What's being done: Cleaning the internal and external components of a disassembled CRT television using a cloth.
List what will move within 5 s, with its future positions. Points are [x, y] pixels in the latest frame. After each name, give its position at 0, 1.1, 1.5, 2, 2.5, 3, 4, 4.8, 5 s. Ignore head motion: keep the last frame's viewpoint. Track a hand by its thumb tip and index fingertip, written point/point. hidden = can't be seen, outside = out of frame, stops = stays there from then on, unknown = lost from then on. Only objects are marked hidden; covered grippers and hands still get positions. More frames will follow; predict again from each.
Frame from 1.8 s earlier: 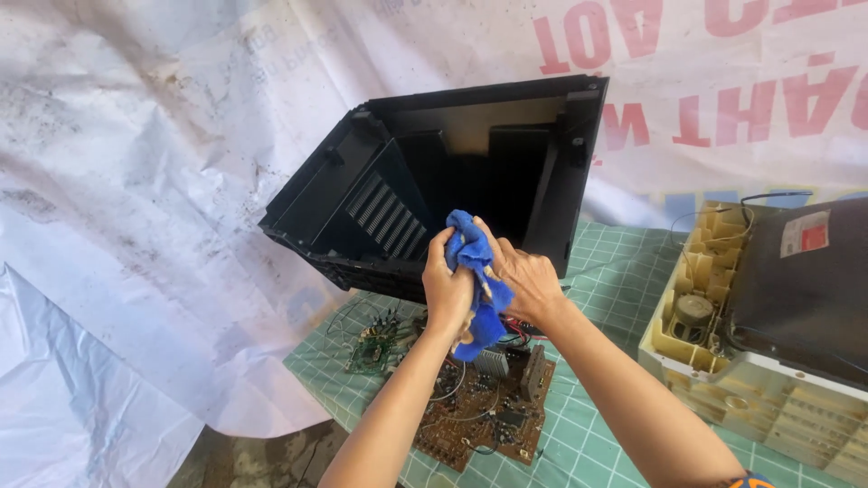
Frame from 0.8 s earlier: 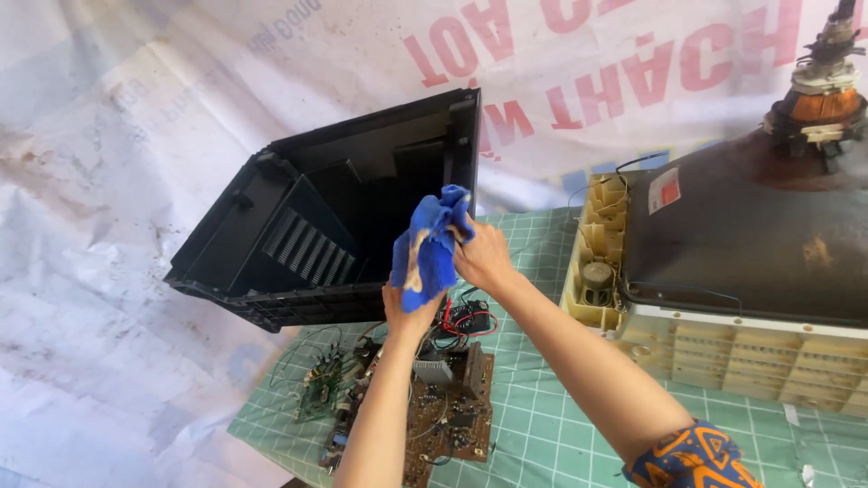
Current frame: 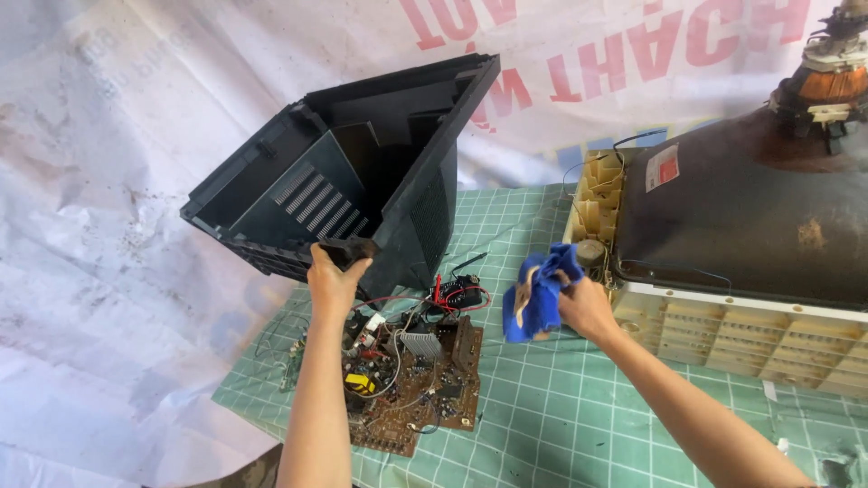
blue patterned cloth: [538, 291] [551, 361] [583, 379] [494, 387] [411, 367] [389, 377] [362, 307] [361, 300] [364, 313]
black plastic TV back casing: [353, 183] [332, 193] [332, 193] [332, 193] [332, 193] [333, 191] [338, 176] [352, 172] [352, 171]
right hand: [551, 281]/[554, 285] [566, 333]/[568, 310] [597, 353]/[593, 315] [520, 356]/[512, 318] [395, 266]/[374, 201] [376, 261]/[384, 221] [341, 279]/[352, 241] stops

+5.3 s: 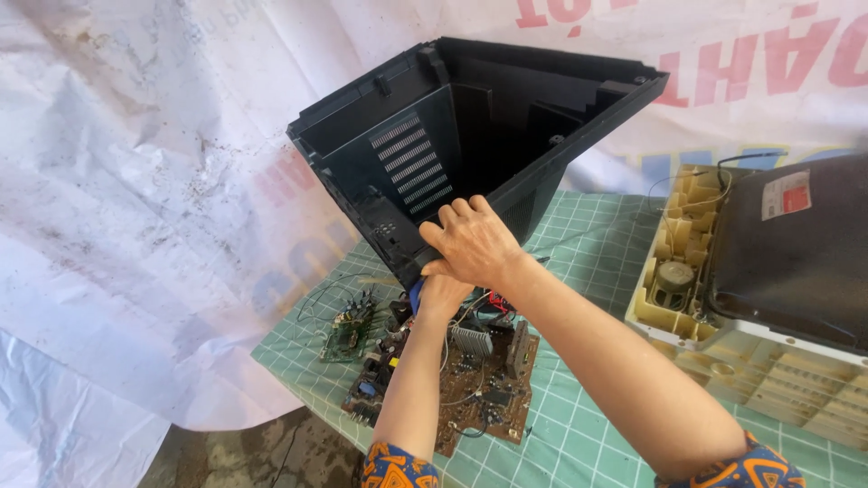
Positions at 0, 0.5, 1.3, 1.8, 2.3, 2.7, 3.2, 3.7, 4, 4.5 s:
blue patterned cloth: [418, 294] [431, 298] [416, 316] [446, 337] [524, 353] [498, 250] [580, 179] [587, 145] [605, 149] [574, 272]
black plastic TV back casing: [461, 157] [471, 157] [459, 162] [473, 172] [473, 172] [469, 167] [463, 159] [447, 152] [441, 156] [445, 160]
left hand: [452, 275]/[452, 291] [422, 295]/[424, 289] [406, 316]/[411, 305] [429, 318]/[433, 291] [493, 290]/[502, 251] [461, 250]/[440, 247] [474, 251]/[439, 250] [474, 250]/[442, 249] [474, 249]/[444, 248] [489, 242]/[459, 242]
right hand: [420, 272]/[440, 231] [425, 273]/[438, 232] [419, 277]/[434, 235] [465, 277]/[436, 231] [522, 318]/[522, 283] [523, 252]/[516, 205] [590, 164]/[586, 137] [595, 142]/[610, 96] [607, 126]/[621, 109] [570, 241]/[575, 229]

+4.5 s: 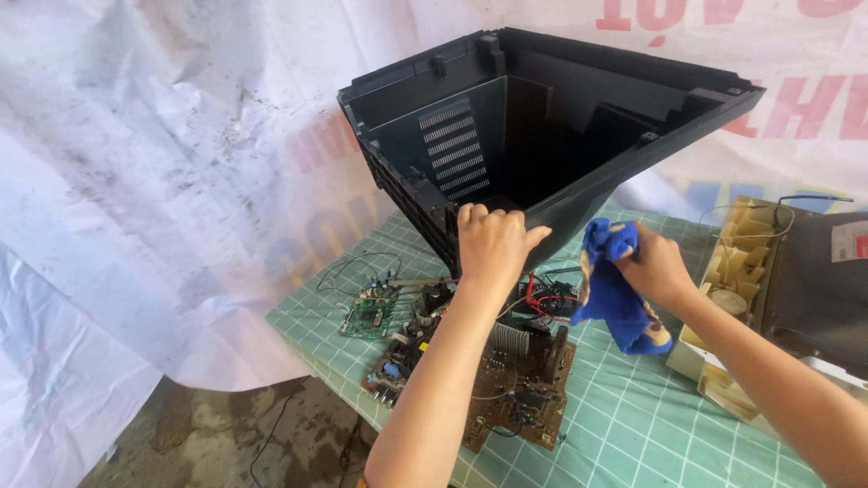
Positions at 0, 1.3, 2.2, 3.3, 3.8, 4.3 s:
blue patterned cloth: [613, 285] [661, 374] [500, 355] [462, 385] [468, 385] [369, 309]
black plastic TV back casing: [522, 146] [483, 159] [465, 156] [477, 151] [498, 146] hidden
left hand: [547, 237]/[516, 231] [622, 213]/[622, 157] [493, 336]/[476, 304] [441, 401]/[442, 369] [443, 413]/[442, 376] [349, 301]/[330, 288]
right hand: [617, 254]/[623, 243] [668, 335]/[659, 311] [519, 329]/[489, 299] [597, 187]/[580, 164] [658, 172]/[643, 154] unknown

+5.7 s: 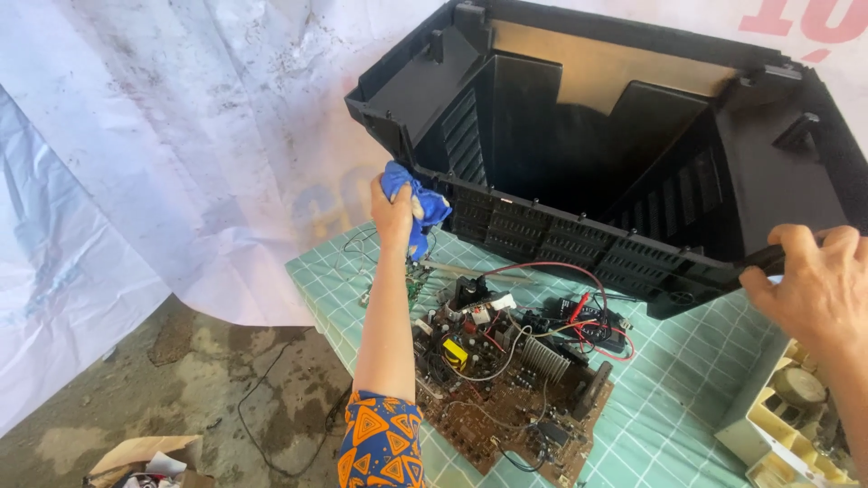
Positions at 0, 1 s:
left hand: [403, 190]/[387, 176] [404, 208]/[394, 198]

